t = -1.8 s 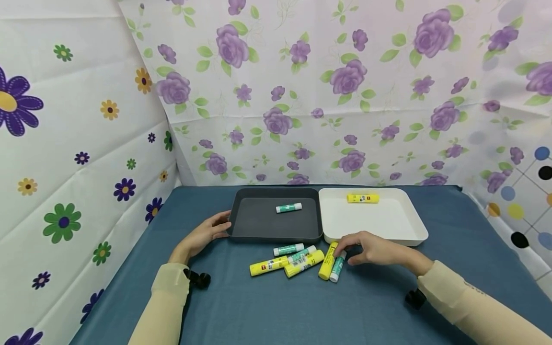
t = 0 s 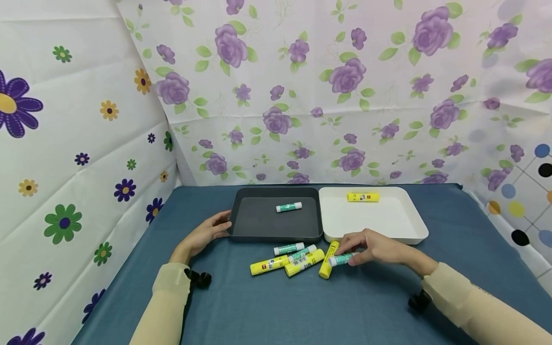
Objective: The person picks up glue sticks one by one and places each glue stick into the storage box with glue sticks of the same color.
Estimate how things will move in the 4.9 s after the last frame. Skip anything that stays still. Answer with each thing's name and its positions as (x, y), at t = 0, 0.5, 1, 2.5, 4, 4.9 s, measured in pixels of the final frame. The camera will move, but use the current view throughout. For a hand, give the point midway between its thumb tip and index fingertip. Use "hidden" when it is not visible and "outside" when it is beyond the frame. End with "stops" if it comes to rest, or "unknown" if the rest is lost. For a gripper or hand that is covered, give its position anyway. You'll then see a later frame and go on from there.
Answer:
green and white glue stick: (343, 259) (331, 236) (314, 212) (281, 195) (282, 200) (286, 204)
right hand: (336, 256) (327, 233) (311, 211) (277, 193) (278, 198) (282, 195)

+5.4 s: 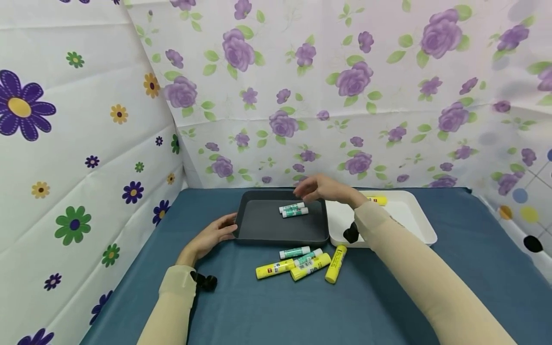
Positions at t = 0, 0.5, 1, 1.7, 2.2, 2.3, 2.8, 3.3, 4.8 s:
yellow glue stick: (336, 264) (336, 264) (336, 264) (336, 264) (336, 264) (336, 264) (339, 267) (343, 270) (358, 235)
right hand: (295, 196) (316, 203) (334, 225) (341, 248) (335, 255) (334, 255) (335, 258) (338, 265) (353, 233)

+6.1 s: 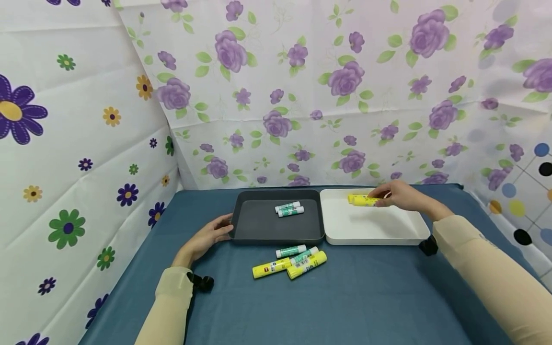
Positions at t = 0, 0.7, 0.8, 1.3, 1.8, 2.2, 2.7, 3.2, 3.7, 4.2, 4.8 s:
right hand: (365, 200) (366, 202) (366, 203) (369, 204) (367, 200) (364, 197) (359, 201) (346, 212) (322, 232) (318, 245) (316, 252)

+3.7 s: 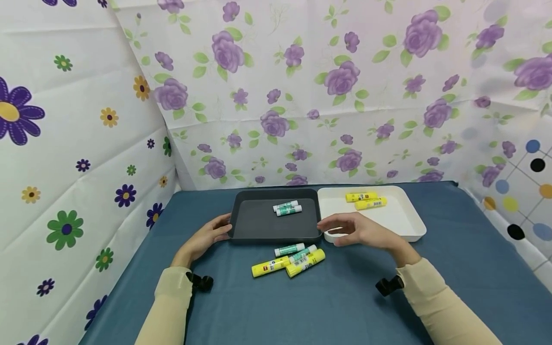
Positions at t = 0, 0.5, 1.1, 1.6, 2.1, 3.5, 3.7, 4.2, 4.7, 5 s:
right hand: (320, 230) (316, 243) (315, 250) (314, 252) (311, 257) (311, 262) (311, 263) (311, 261) (313, 258) (314, 253)

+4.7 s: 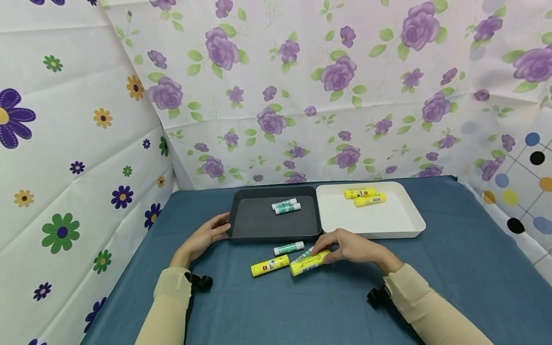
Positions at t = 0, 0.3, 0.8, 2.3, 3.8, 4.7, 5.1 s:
yellow glue stick: (311, 263) (311, 258) (314, 243) (354, 199) (354, 208) stops
right hand: (312, 256) (312, 251) (316, 238) (354, 195) (355, 207) (355, 202) (354, 198)

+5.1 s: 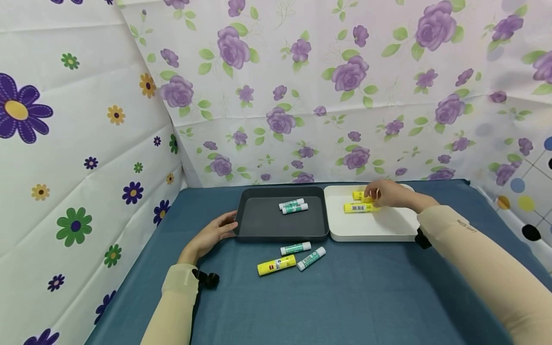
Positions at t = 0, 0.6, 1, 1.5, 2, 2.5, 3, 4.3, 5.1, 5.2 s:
green and white glue stick: (311, 259) (311, 259) (311, 259) (311, 259) (311, 259) (311, 259) (311, 259) (315, 263) (319, 235) (319, 229)
right hand: (363, 200) (361, 194) (353, 196) (340, 212) (328, 228) (321, 243) (318, 251) (311, 259) (317, 231) (317, 227)

